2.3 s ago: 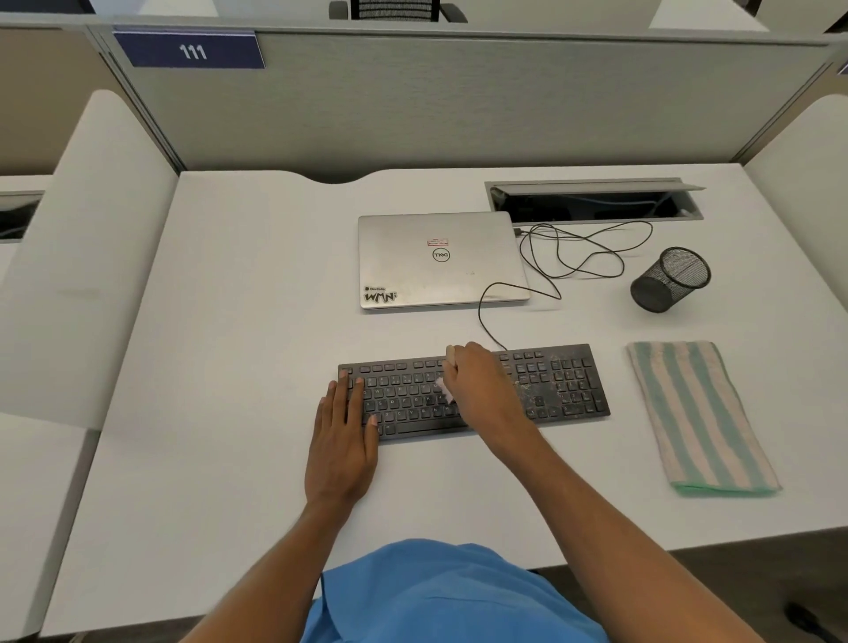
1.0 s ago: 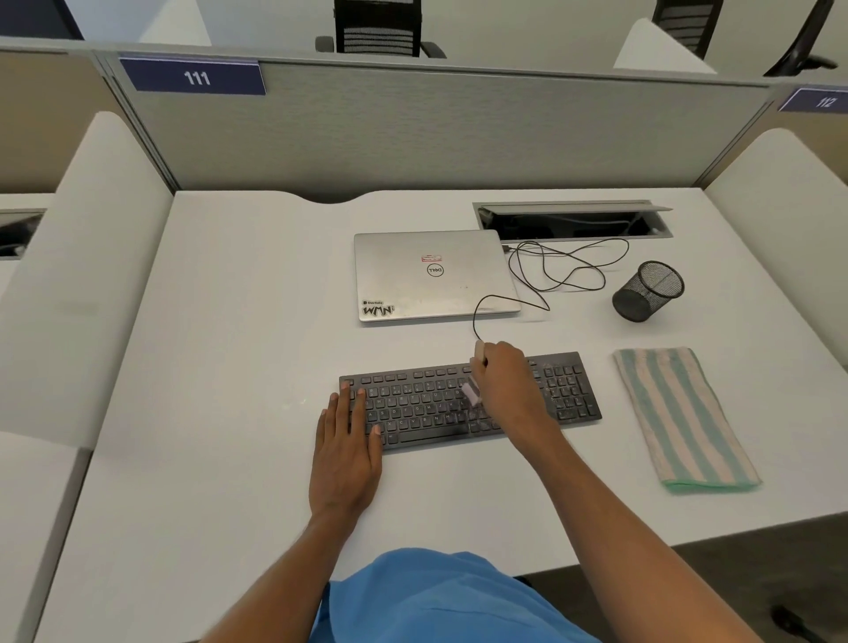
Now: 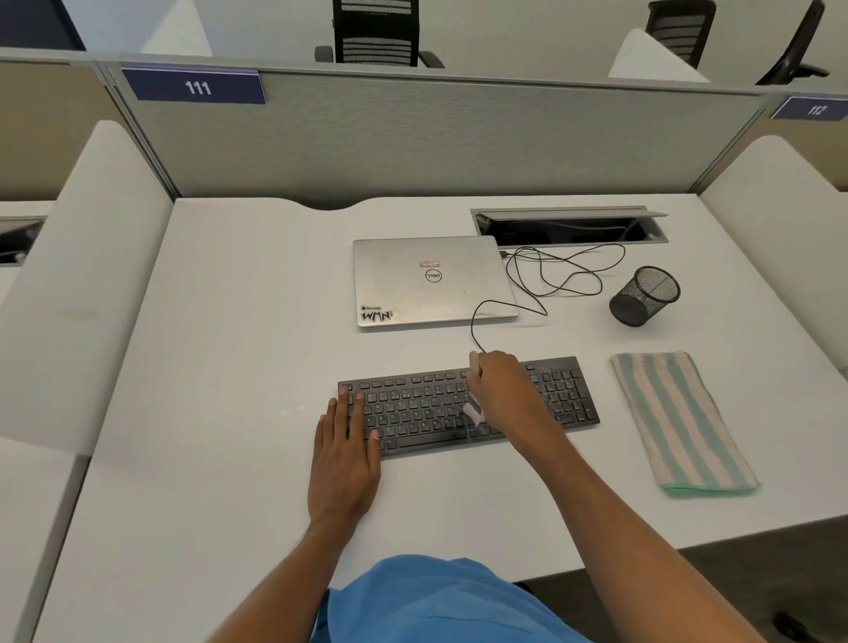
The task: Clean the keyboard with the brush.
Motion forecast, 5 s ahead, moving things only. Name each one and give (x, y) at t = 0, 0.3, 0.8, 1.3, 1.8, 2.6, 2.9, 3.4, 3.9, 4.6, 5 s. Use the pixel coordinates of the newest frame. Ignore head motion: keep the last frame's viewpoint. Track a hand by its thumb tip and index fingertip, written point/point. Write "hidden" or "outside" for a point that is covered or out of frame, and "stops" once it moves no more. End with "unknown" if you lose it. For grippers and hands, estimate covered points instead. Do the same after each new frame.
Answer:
small cleaning brush: (474, 404) (461, 405) (437, 413) (461, 402) (487, 401) (456, 407) (457, 405) (471, 427) (476, 433) (474, 421) (502, 432)
right hand: (477, 373)/(482, 387) (466, 384)/(470, 396) (452, 397)/(446, 406) (472, 394)/(464, 400) (489, 386)/(481, 389) (462, 383)/(465, 400) (459, 377)/(463, 397) (474, 391)/(478, 411) (480, 397)/(483, 415) (485, 403)/(485, 425) (514, 417)/(508, 433)

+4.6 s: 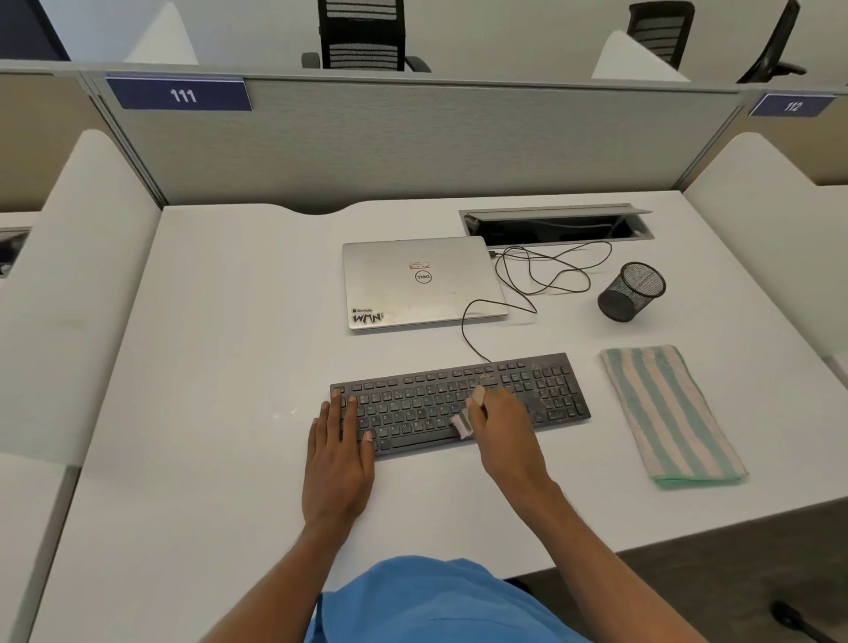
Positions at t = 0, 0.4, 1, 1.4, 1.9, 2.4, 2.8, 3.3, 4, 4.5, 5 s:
small cleaning brush: (465, 419) (493, 429) (481, 416) (459, 422) (455, 439) (476, 406) (480, 436) (491, 439) (491, 413) (458, 403) (482, 404)
right hand: (476, 400)/(476, 423) (504, 414)/(499, 430) (492, 406)/(486, 409) (466, 413)/(467, 414) (461, 429)/(456, 437) (488, 385)/(487, 405) (488, 402)/(490, 423) (492, 411)/(493, 433) (503, 389)/(504, 418) (474, 390)/(465, 397) (502, 389)/(491, 391)

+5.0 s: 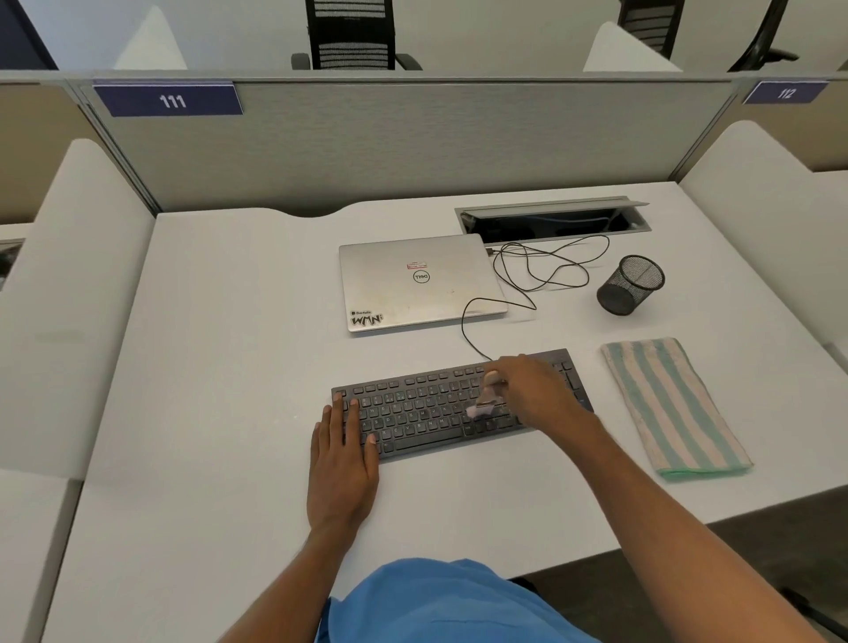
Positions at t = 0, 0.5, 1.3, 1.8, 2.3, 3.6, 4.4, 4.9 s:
small cleaning brush: (484, 403) (455, 417) (483, 411) (490, 406) (460, 372) (477, 368) (480, 367) (469, 370)
left hand: (365, 437)/(349, 403) (365, 436)/(349, 403) (364, 438)/(350, 403) (378, 438)/(365, 402) stops
right hand: (503, 388)/(492, 390) (464, 399)/(452, 400) (500, 395)/(489, 399) (501, 383)/(491, 385) (472, 359)/(475, 371) (481, 338)/(484, 353) (486, 337)/(491, 354) (482, 353)/(480, 362)

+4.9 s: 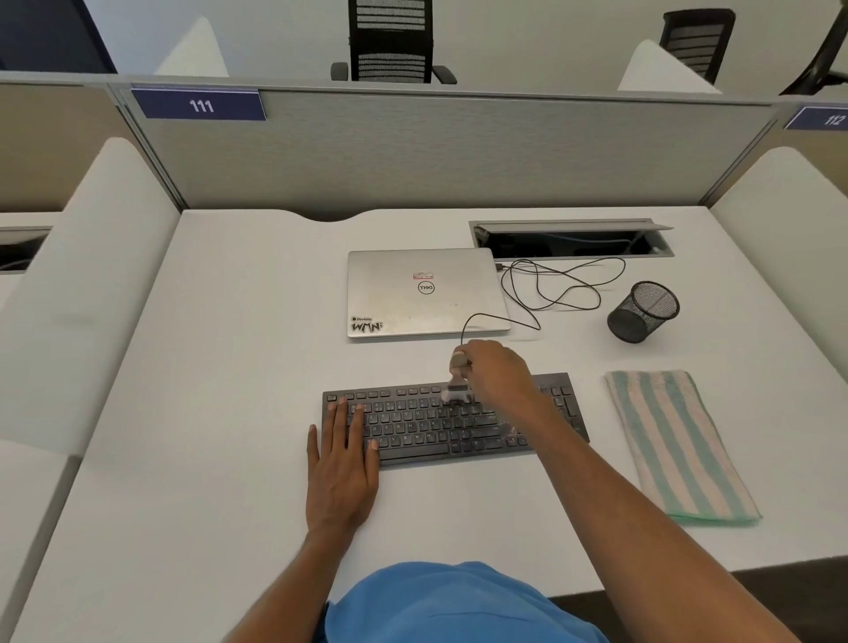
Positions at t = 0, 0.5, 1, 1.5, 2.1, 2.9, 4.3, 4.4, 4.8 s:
small cleaning brush: (457, 387) (455, 385) (447, 375) (458, 370) (471, 380) (478, 393) (465, 402) (466, 406) (467, 409)
right hand: (472, 371)/(469, 380) (470, 368)/(464, 372) (457, 355)/(445, 359) (460, 344)/(465, 363) (480, 354)/(482, 370) (492, 369)/(493, 387) (474, 371)/(477, 391) (477, 376)/(479, 399) (477, 388)/(480, 411)

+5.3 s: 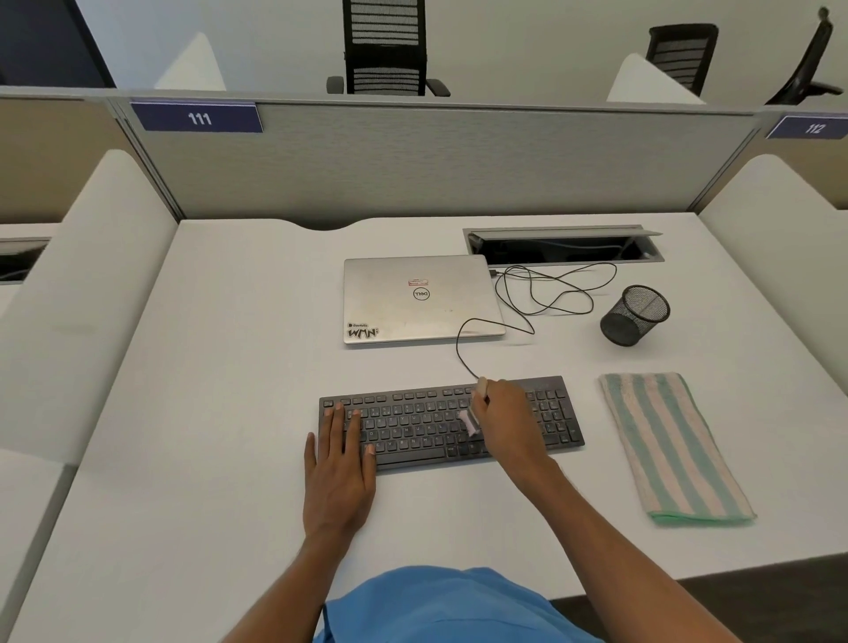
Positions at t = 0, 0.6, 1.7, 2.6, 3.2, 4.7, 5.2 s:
small cleaning brush: (470, 416) (461, 406) (486, 410) (451, 422) (442, 430) (460, 445) (472, 440)
right hand: (483, 394)/(485, 417) (471, 398)/(469, 410) (501, 411)/(486, 408) (459, 409)/(451, 410) (448, 421)/(437, 423) (470, 424)/(474, 444) (477, 424)/(485, 446)

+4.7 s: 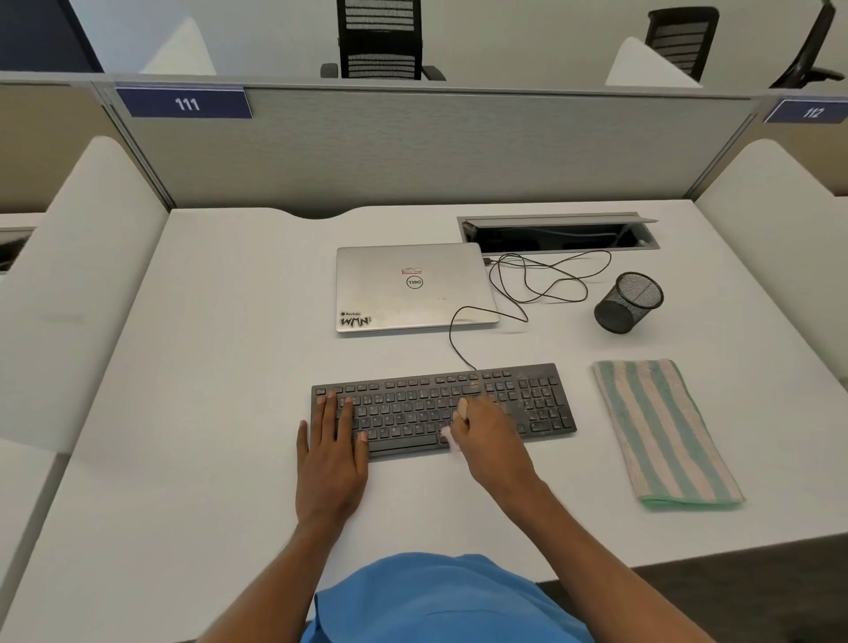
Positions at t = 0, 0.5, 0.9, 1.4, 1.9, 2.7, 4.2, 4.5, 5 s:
small cleaning brush: (452, 431) (464, 426) (466, 421) (477, 421) (488, 428) (477, 425) (446, 425) (482, 419) (473, 411)
right hand: (462, 410)/(465, 429) (469, 410)/(476, 431) (472, 406)/(477, 427) (483, 396)/(484, 426) (502, 409)/(501, 437) (496, 414)/(486, 421) (456, 413)/(444, 417) (503, 403)/(493, 403) (494, 397)/(487, 407)

